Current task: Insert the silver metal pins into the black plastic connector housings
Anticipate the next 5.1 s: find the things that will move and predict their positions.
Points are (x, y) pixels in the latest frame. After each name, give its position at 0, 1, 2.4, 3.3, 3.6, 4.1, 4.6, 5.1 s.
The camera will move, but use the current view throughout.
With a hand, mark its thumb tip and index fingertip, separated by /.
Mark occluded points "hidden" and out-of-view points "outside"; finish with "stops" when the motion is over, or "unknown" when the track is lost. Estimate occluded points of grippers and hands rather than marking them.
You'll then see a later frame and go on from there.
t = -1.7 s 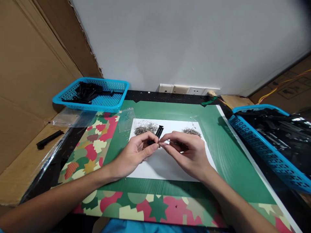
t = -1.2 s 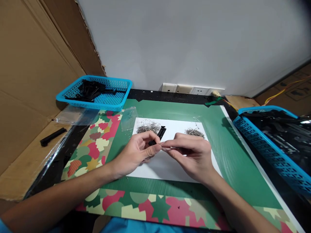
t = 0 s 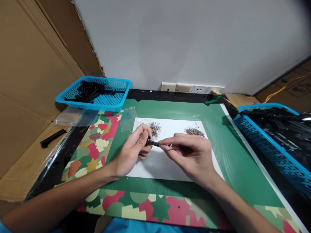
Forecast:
black plastic connector housing: (155, 144) (155, 166) (159, 164) (162, 161) (162, 161) (162, 154) (165, 147) (164, 146)
left hand: (148, 131)/(149, 140) (154, 137)/(154, 150) (154, 136)/(152, 148) (154, 136)/(152, 148) (155, 136)/(152, 148) (153, 132)/(150, 144) (154, 138)/(155, 140) (158, 142)/(158, 137)
right hand: (165, 147)/(159, 146) (160, 151)/(158, 155) (160, 150)/(158, 153) (161, 149)/(156, 150) (161, 151)/(158, 154) (160, 151)/(152, 145) (165, 150)/(154, 137) (167, 149)/(156, 137)

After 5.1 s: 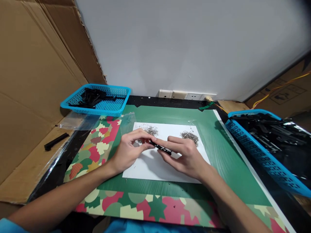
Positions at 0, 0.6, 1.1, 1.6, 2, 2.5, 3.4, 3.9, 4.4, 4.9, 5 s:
black plastic connector housing: (160, 148) (161, 147) (145, 124) (149, 129) (152, 128) (155, 142) (154, 131) (150, 127) (154, 131) stops
left hand: (154, 145)/(155, 140) (154, 144)/(154, 138) (143, 127)/(139, 124) (150, 134)/(149, 130) (151, 136)/(151, 133) (158, 147)/(159, 146) (152, 135)/(152, 137) (149, 134)/(150, 136) (153, 137)/(154, 140) (158, 143)/(156, 148) (158, 143)/(156, 147)
right hand: (163, 150)/(153, 139) (163, 150)/(153, 137) (168, 138)/(169, 142) (168, 152)/(169, 156) (171, 147)/(170, 152) (161, 142)/(161, 145) (167, 143)/(163, 143) (161, 148)/(156, 148) (163, 137)/(162, 141) (157, 142)/(156, 144) (158, 143)/(156, 145)

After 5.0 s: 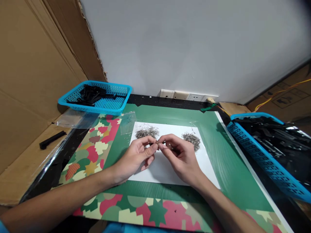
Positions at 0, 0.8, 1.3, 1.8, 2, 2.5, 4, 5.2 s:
black plastic connector housing: (158, 133) (161, 134) (159, 135) (161, 138) (161, 139) (163, 141) (163, 144) (161, 153)
thin metal rod tool: hidden hidden (170, 158) (168, 161) (169, 162) (169, 163) hidden (165, 138)
left hand: (160, 144)/(158, 149) (155, 142)/(159, 145) (156, 144)/(156, 132) (157, 148)/(157, 135) (157, 149)/(157, 136) (159, 151)/(159, 140) (156, 149)/(158, 145) (156, 156)/(159, 156)
right hand: (160, 145)/(158, 146) (166, 145)/(166, 147) (168, 150)/(164, 154) (167, 152)/(163, 156) (167, 153)/(162, 157) (167, 155)/(167, 165) (167, 149)/(161, 152) (161, 142)/(161, 149)

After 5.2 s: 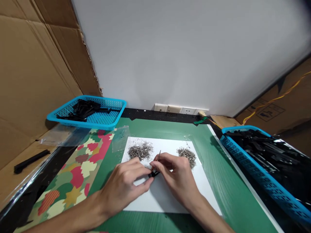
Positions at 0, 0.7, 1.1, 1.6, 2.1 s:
black plastic connector housing: (154, 173) (150, 173) (156, 165) hidden hidden
thin metal rod tool: (158, 156) (156, 160) (165, 164) (302, 138) (219, 116)
left hand: (150, 177)/(152, 177) (149, 178)/(150, 179) (146, 170)/(145, 161) (148, 176)/(153, 168) (147, 180)/(156, 182)
right hand: (154, 161)/(154, 169) (154, 165)/(152, 176) (165, 165)/(162, 164) (298, 141)/(294, 143) (222, 119)/(220, 125)

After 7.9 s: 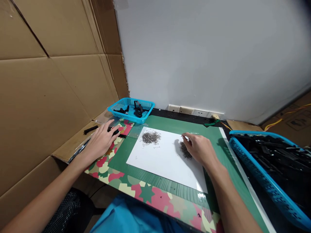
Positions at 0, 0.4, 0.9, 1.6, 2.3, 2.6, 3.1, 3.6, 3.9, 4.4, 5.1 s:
thin metal rod tool: (187, 138) (173, 141) (161, 146) (173, 133) (169, 135) (167, 139) (168, 140) (166, 142) (162, 144) (159, 141) (162, 141)
black plastic connector housing: hidden (119, 135) (144, 131) (155, 141) (155, 148) (155, 150) (155, 149) (155, 150) (153, 154) stops
left hand: (117, 134)/(120, 126) (125, 134)/(129, 129) (145, 123)/(154, 130) (155, 137)/(156, 139) (158, 144)/(158, 147) (158, 144)/(159, 148) (157, 141)/(156, 146) (157, 143)/(157, 145) (157, 144)/(156, 149) (155, 146)/(156, 147) (156, 143)/(155, 146)
right hand: (186, 139)/(183, 138) (174, 142)/(170, 141) (161, 146)/(160, 147) (168, 134)/(170, 138) (160, 140)/(163, 137) (157, 143)/(161, 143) (162, 140)/(161, 142) (160, 143)/(161, 146) (157, 146)/(159, 149) (156, 144)/(159, 150) (157, 144)/(157, 146)

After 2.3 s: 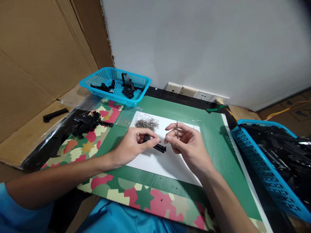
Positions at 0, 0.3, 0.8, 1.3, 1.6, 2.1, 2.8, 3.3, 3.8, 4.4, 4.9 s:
thin metal rod tool: (177, 129) (173, 133) (175, 136) (171, 138) (166, 140) (163, 137) (166, 136) (185, 132) (181, 146) hidden hidden
black plastic connector housing: (156, 145) (156, 148) (155, 146) (156, 147) (153, 154) (150, 156) (150, 153) (154, 141) (157, 126) (158, 131) (158, 135)
left hand: (161, 140)/(159, 142) (160, 141)/(160, 144) (159, 137)/(156, 141) (159, 138)/(157, 140) (160, 141)/(156, 146) (157, 144)/(157, 144) (158, 140)/(155, 142) (150, 124)/(157, 134) (159, 140)/(161, 127) (160, 152)/(157, 134) (159, 155)/(156, 140)
right hand: (165, 136)/(167, 131) (160, 140)/(164, 137) (166, 136)/(164, 138) (163, 140)/(163, 143) (159, 143)/(161, 147) (159, 142)/(162, 148) (159, 140)/(159, 143) (171, 133)/(176, 140) (169, 139)/(166, 143) (165, 147)/(159, 146) (165, 147)/(157, 146)

